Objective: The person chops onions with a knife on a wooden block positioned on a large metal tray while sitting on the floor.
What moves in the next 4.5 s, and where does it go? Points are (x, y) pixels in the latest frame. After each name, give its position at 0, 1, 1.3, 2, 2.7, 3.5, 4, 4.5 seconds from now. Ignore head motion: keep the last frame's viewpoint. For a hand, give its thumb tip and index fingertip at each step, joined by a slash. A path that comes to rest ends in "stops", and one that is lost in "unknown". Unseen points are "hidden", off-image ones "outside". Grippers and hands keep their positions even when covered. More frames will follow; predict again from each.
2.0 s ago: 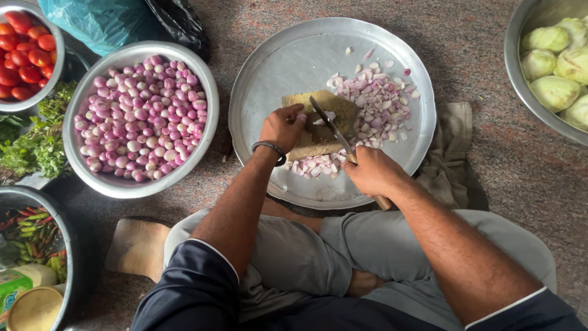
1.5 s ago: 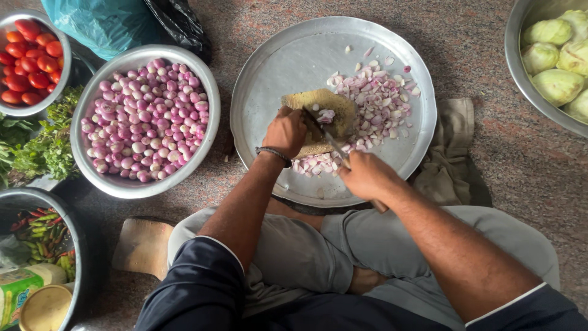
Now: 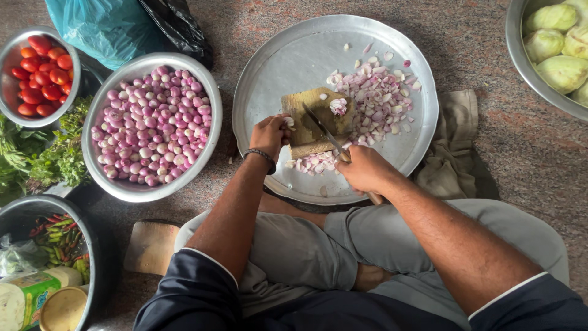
knife with wooden handle: (340, 151) (340, 120) (325, 122) (360, 112) (345, 131) (355, 148) (343, 147) (350, 155)
peeled shallot: (288, 121) (327, 142) (325, 142) (304, 119) (307, 125) (307, 125) (316, 122) (321, 121)
left hand: (280, 117)/(290, 118) (322, 138)/(327, 139) (324, 138)/(326, 141) (306, 118)/(309, 110) (333, 161)/(331, 152) (267, 136)/(262, 125) (319, 123)/(313, 122) (319, 123)/(318, 121)
right hand: (338, 165)/(349, 171) (332, 144)/(338, 147) (327, 147)/(338, 142) (343, 137)/(347, 140) (332, 149)/(336, 155) (342, 158)/(350, 160) (359, 174)/(365, 161) (360, 174)/(365, 161)

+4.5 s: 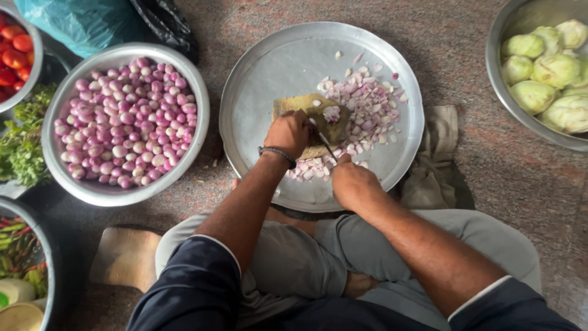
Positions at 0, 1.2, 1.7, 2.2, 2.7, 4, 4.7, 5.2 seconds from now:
knife with wooden handle: (334, 158) (346, 137) (338, 161) (327, 167) (334, 165) (332, 158) (341, 156) (338, 155)
peeled shallot: hidden hidden hidden (270, 103) (291, 106) (305, 120) (310, 117) (308, 116)
left hand: (305, 124)/(304, 122) (311, 127)/(314, 118) (307, 123)/(304, 122) (265, 104)/(267, 97) (289, 107)/(291, 103) (302, 117)/(298, 119) (307, 121)/(308, 114) (306, 119)/(305, 118)
right hand: (344, 176)/(349, 165) (341, 156)/(350, 158) (339, 175)/(351, 168) (325, 180)/(338, 174) (334, 177)/(343, 182) (340, 177)/(346, 163) (340, 167)/(348, 171) (341, 170)/(350, 166)

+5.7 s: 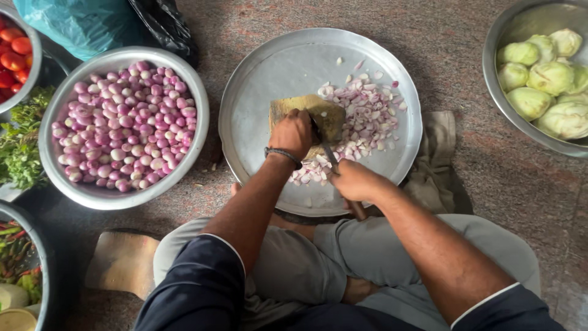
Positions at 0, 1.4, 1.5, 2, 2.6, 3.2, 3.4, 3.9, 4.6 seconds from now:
knife with wooden handle: (334, 164) (343, 147) (342, 147) (345, 150) (351, 155) (344, 155) stops
peeled shallot: hidden hidden hidden hidden (126, 148) (310, 121) (312, 121) stops
left hand: (306, 123)/(304, 119) (135, 162)/(115, 168) (138, 161)/(120, 162) (135, 163)/(126, 161) (163, 147)/(148, 146) (313, 132)/(301, 123) (289, 117)/(294, 125) (310, 119)/(307, 120) (310, 120)/(307, 120)
right hand: (328, 176)/(338, 186) (342, 163)/(354, 163) (341, 163)/(354, 162) (344, 166)/(357, 168) (351, 169)/(360, 171) (342, 168)/(353, 163) (343, 168)/(354, 165) (345, 171)/(355, 164) (346, 174)/(356, 167)

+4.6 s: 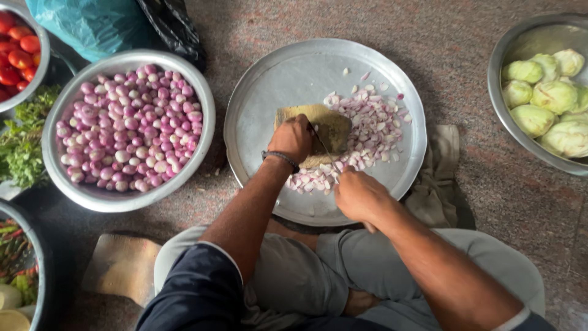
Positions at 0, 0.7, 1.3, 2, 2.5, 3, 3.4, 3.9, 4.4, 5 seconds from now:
knife with wooden handle: (336, 167) (338, 170) (339, 168) (333, 174) (346, 168) (345, 165) (359, 166) (356, 156) (347, 162) (339, 167)
peeled shallot: hidden hidden hidden hidden hidden hidden hidden (304, 125) (315, 133) (315, 133)
left hand: (306, 131)/(302, 130) (312, 129)/(308, 127) (309, 135)/(303, 131) (301, 136)/(299, 135) (306, 133)/(303, 134) (319, 125)/(316, 123) (313, 120)/(308, 121) (307, 125)/(303, 121) (314, 145)/(311, 123) (313, 131)/(315, 131)
right hand: (341, 187)/(352, 180) (329, 182)/(335, 189) (337, 182)/(347, 178) (336, 194)/(342, 182) (344, 181)/(353, 181) (344, 180)/(355, 187) (352, 176)/(357, 182) (353, 167)/(358, 175) (346, 175)/(359, 171) (339, 182)/(351, 179)

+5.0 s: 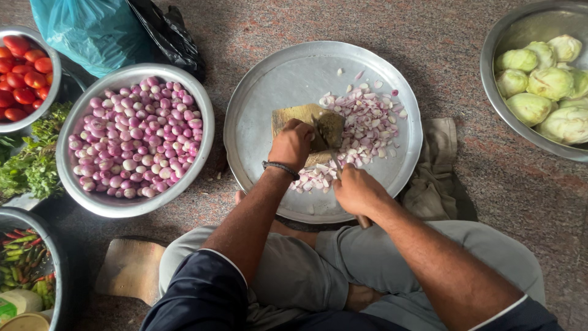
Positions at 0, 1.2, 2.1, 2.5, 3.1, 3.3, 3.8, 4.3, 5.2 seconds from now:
knife with wooden handle: (337, 166) (337, 170) (333, 176) (345, 171) (342, 168) (336, 171) (348, 173) (350, 163) (341, 173)
left hand: (310, 132)/(312, 132) (310, 132)/(308, 132) (308, 134)/(306, 134) (311, 135)/(312, 136) (307, 136)/(308, 134) (309, 135)/(309, 135) (292, 124)/(292, 117) (315, 145)/(316, 132) (312, 139)/(308, 138)
right hand: (337, 182)/(350, 178) (338, 185)/(347, 176) (328, 189)/(337, 200) (353, 188)/(358, 176) (342, 185)/(353, 177) (331, 186)/(343, 193) (344, 184)/(352, 185) (347, 174)/(360, 172) (347, 189)/(352, 182)

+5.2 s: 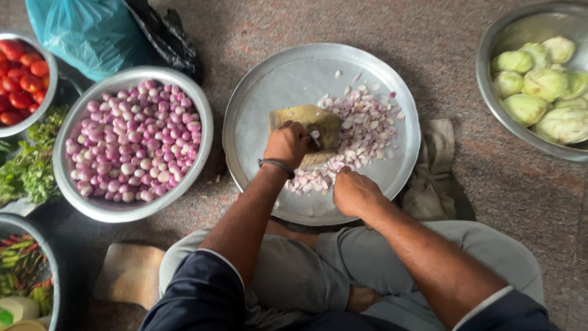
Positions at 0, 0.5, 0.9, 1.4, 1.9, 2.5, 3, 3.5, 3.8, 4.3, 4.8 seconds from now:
knife with wooden handle: (336, 171) (332, 173) (331, 169) (328, 174) (338, 168) (332, 165) (327, 169) (338, 161) (342, 160) (356, 161) (358, 150)
left hand: (307, 137)/(303, 136) (304, 135)/(303, 136) (299, 133)/(297, 132) (303, 133)/(302, 131) (305, 132)/(304, 130) (300, 133)/(300, 131) (301, 133)/(301, 134) (297, 126)/(295, 124) (265, 122)/(252, 114) (275, 143)/(268, 145) (280, 142)/(275, 144)
right hand: (342, 187)/(346, 179) (335, 189)/(341, 179) (326, 182)/(339, 181) (320, 181)/(332, 180) (335, 178)/(344, 183) (336, 184)/(343, 176) (335, 185)/(341, 173) (335, 179)/(344, 180) (338, 173)/(344, 177) (352, 171)/(365, 167) (353, 158)/(357, 167)

